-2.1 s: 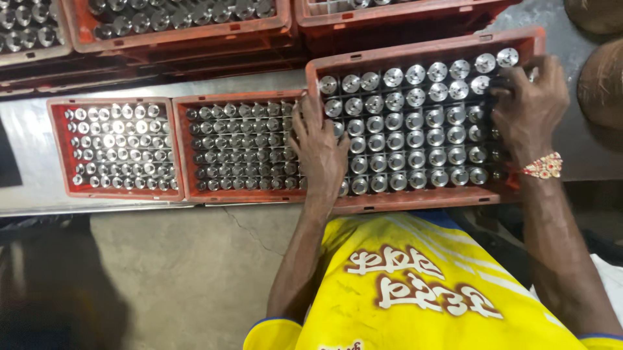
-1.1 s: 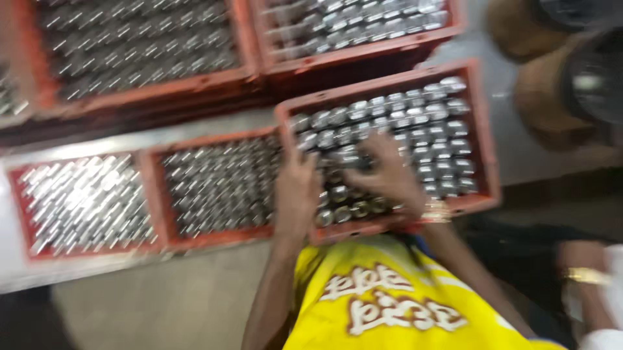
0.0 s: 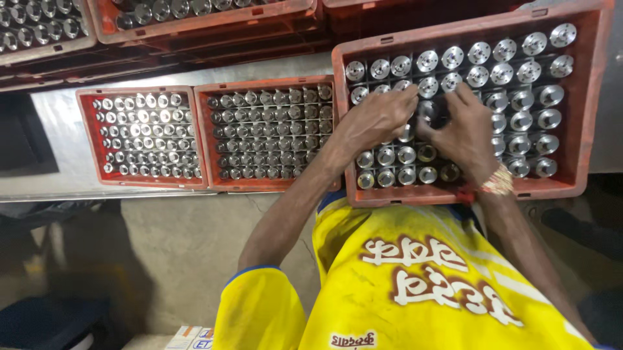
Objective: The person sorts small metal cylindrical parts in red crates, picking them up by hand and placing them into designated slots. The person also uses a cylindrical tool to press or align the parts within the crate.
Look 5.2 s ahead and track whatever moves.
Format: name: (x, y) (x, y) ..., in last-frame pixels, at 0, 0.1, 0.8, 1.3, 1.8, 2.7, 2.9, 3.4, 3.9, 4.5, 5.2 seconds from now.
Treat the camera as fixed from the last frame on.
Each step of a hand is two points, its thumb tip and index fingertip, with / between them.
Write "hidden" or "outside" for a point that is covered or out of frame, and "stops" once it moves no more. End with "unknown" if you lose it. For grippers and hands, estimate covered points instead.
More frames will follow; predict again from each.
steel cylindrical part: hidden (393, 110) (397, 115) (399, 114) hidden hidden (407, 114) stops
steel cylindrical part: (431, 110) (451, 118) (431, 111) (435, 108) hidden hidden hidden (430, 111) stops
steel cylindrical part: hidden hidden hidden hidden hidden (433, 109) (446, 108) hidden hidden hidden (454, 107)
steel cylindrical part: hidden hidden hidden hidden hidden (489, 113) (476, 106) hidden hidden hidden (478, 101)
steel cylindrical part: (522, 99) (522, 99) (522, 99) (522, 99) (522, 99) hidden hidden (515, 104) (546, 107) (530, 98) (530, 98)
left hand: (410, 111)/(412, 98) (395, 123)/(395, 103) (404, 130)/(404, 102) (412, 129)/(411, 108) (407, 120)/(412, 107) (443, 118)/(439, 96) (453, 123)/(454, 105) (479, 100)/(487, 94) (488, 117)/(490, 88) (482, 122)/(484, 112) (372, 150)/(359, 134)
right hand: (427, 122)/(448, 112) (463, 122)/(477, 114) (425, 121)/(435, 105) (437, 123)/(432, 103) (434, 130)/(432, 109) (478, 121)/(496, 103) (459, 123)/(474, 104) (502, 117)/(530, 106) (523, 117)/(542, 96) (531, 123)/(553, 110) (541, 115)/(569, 95)

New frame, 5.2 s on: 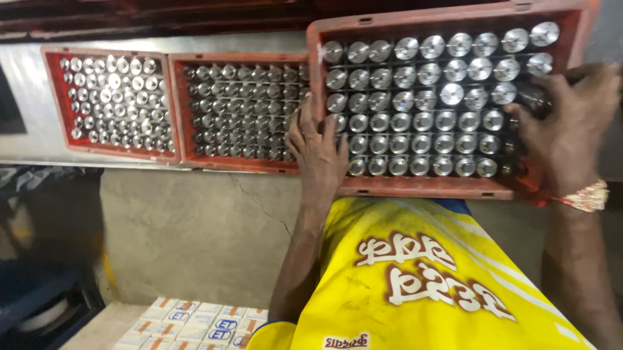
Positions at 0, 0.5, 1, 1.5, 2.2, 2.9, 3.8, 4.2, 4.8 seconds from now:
steel cylindrical part: (342, 120) (347, 118) (316, 123) (342, 122) hidden hidden (337, 124) stops
steel cylindrical part: (358, 122) (358, 122) (362, 126) (374, 124) hidden hidden hidden (358, 126) (358, 126)
steel cylindrical part: (422, 122) (422, 122) (422, 122) (422, 122) hidden hidden (401, 123) (421, 133) hidden
steel cylindrical part: (445, 121) (445, 121) (445, 121) (445, 121) hidden hidden (494, 148) (462, 131) hidden
left hand: (346, 137)/(333, 119) (357, 129)/(342, 111) (325, 129)/(316, 97) (341, 135)/(342, 120) (386, 121)/(391, 108) (385, 137)/(386, 114) (421, 143)/(424, 106) (424, 141)/(429, 119) (461, 112)/(463, 109)
right hand: (516, 115)/(544, 96) (475, 101)/(494, 98) (362, 134)/(380, 121) (371, 133)/(386, 113) (397, 130)/(424, 108) (402, 134)/(413, 117) (487, 145)/(497, 128) (453, 130)/(462, 118) (484, 134)/(510, 125)

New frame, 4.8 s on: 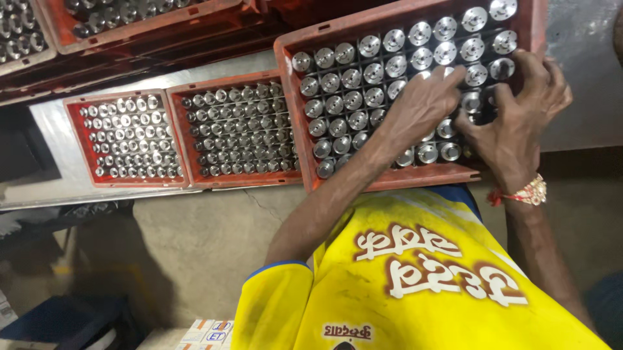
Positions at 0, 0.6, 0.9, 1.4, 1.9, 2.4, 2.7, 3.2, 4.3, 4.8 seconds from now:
steel cylindrical part: (500, 99) (501, 102) (501, 103) (593, 159) (512, 80) (506, 93) (502, 102) stops
steel cylindrical part: (322, 149) (322, 149) (322, 149) (320, 152) (317, 156) (315, 160) (289, 171) (322, 154) hidden (322, 151)
steel cylindrical part: (342, 145) (342, 145) (342, 145) (342, 145) (342, 145) (342, 145) (346, 147) (366, 145) hidden hidden
steel cylindrical part: hidden hidden (368, 141) (368, 141) (368, 141) (368, 141) hidden hidden (327, 142) hidden
steel cylindrical part: hidden hidden hidden (400, 136) (400, 136) (400, 136) hidden hidden (435, 142) hidden
left hand: (447, 98)/(449, 95) (450, 124)/(452, 98) (454, 120)/(450, 106) (344, 140)/(338, 126) (334, 157)/(318, 139) (322, 169)/(308, 155) (318, 176)/(304, 149) (330, 165)/(327, 146) (356, 154)/(347, 124) (385, 153)/(394, 135)
right hand: (474, 117)/(499, 103) (473, 119)/(490, 104) (498, 120)/(512, 102) (531, 146)/(559, 131) (513, 109)/(522, 91) (473, 109)/(488, 97) (350, 160)/(362, 140) (369, 155)/(383, 131) (422, 146)/(431, 124) (426, 137)/(440, 128)

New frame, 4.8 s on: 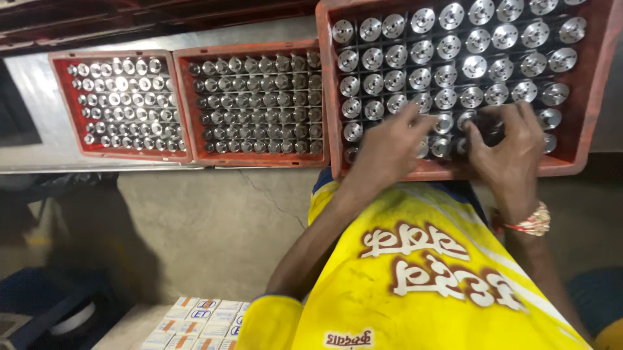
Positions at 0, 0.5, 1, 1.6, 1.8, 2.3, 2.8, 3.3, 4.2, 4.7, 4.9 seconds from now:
steel cylindrical part: (443, 123) (398, 137) (432, 126) hidden hidden hidden hidden hidden hidden hidden hidden
steel cylindrical part: (467, 122) (556, 144) (473, 126) hidden hidden hidden hidden hidden hidden hidden hidden
steel cylindrical part: (496, 119) (496, 119) (492, 122) (486, 127) (454, 105) (472, 139) (482, 139) (484, 122) hidden hidden hidden
steel cylindrical part: (523, 119) (523, 119) (539, 127) (561, 139) (599, 153) (560, 144) (558, 152) (535, 132) (515, 119) hidden hidden
left hand: (413, 140)/(426, 122) (422, 146)/(427, 111) (439, 138)/(444, 121) (476, 135)/(482, 107) (480, 128)/(482, 95) (485, 166)/(494, 127) (484, 165)/(491, 129) (474, 138)/(495, 108) (474, 139)/(490, 111) stops
right hand: (459, 127)/(475, 119) (531, 144)/(541, 125) (477, 132)/(490, 121) (565, 144)/(587, 129) (579, 138)/(594, 126) (539, 157)/(564, 136) (549, 173)/(558, 145) (515, 141)/(537, 125) (472, 155)/(481, 144) (474, 147)/(487, 134) (503, 141)/(505, 132)

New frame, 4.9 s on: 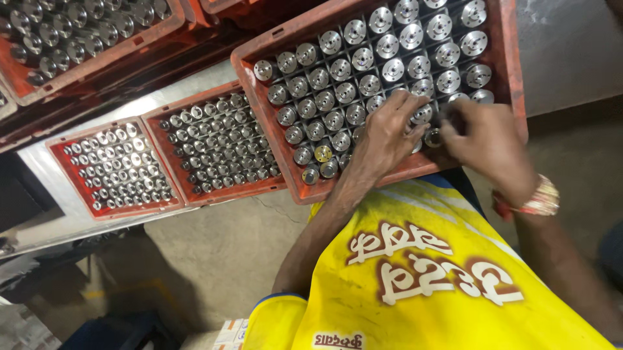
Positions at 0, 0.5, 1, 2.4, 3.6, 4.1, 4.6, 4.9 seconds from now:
steel cylindrical part: (480, 95) (480, 95) (480, 95) (574, 119) hidden hidden hidden hidden
steel cylindrical part: (311, 175) (311, 175) hidden hidden (303, 182) (284, 198) (315, 175) (306, 177)
steel cylindrical part: (328, 168) hidden hidden hidden (353, 163) (355, 161) (357, 159) (332, 174)
left hand: (426, 129)/(426, 100) (426, 124)/(425, 115) (436, 115)/(437, 100) (347, 141)/(340, 132) (297, 194)/(287, 176) (274, 189)/(285, 173) (321, 192)/(315, 167) (315, 193)/(308, 180)
right hand: (450, 126)/(451, 117) outside outside (569, 134)/(580, 94) (353, 175)/(364, 161) (340, 176)/(348, 163) (358, 173)/(363, 148) (338, 178)/(342, 161)

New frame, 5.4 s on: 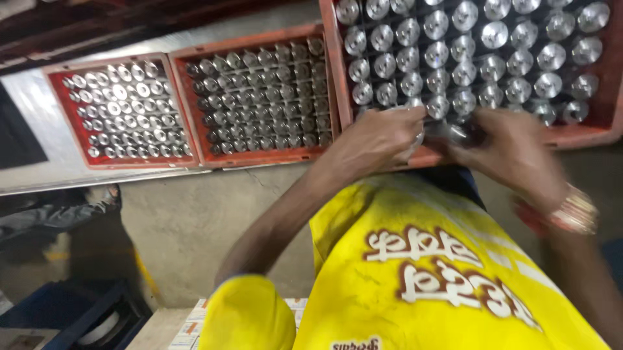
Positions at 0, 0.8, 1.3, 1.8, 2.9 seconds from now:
steel cylindrical part: hidden (459, 127) (413, 130) (463, 131) hidden
steel cylindrical part: hidden (488, 124) (576, 146) (486, 127) hidden
left hand: (407, 138)/(405, 125) (449, 142)/(450, 120) (424, 138)/(434, 102) (472, 141)/(479, 125) (513, 137)/(519, 120)
right hand: (451, 151)/(465, 126) (477, 138)/(500, 122) (543, 148)/(554, 123) (513, 128)/(521, 113) (565, 116)/(581, 103)

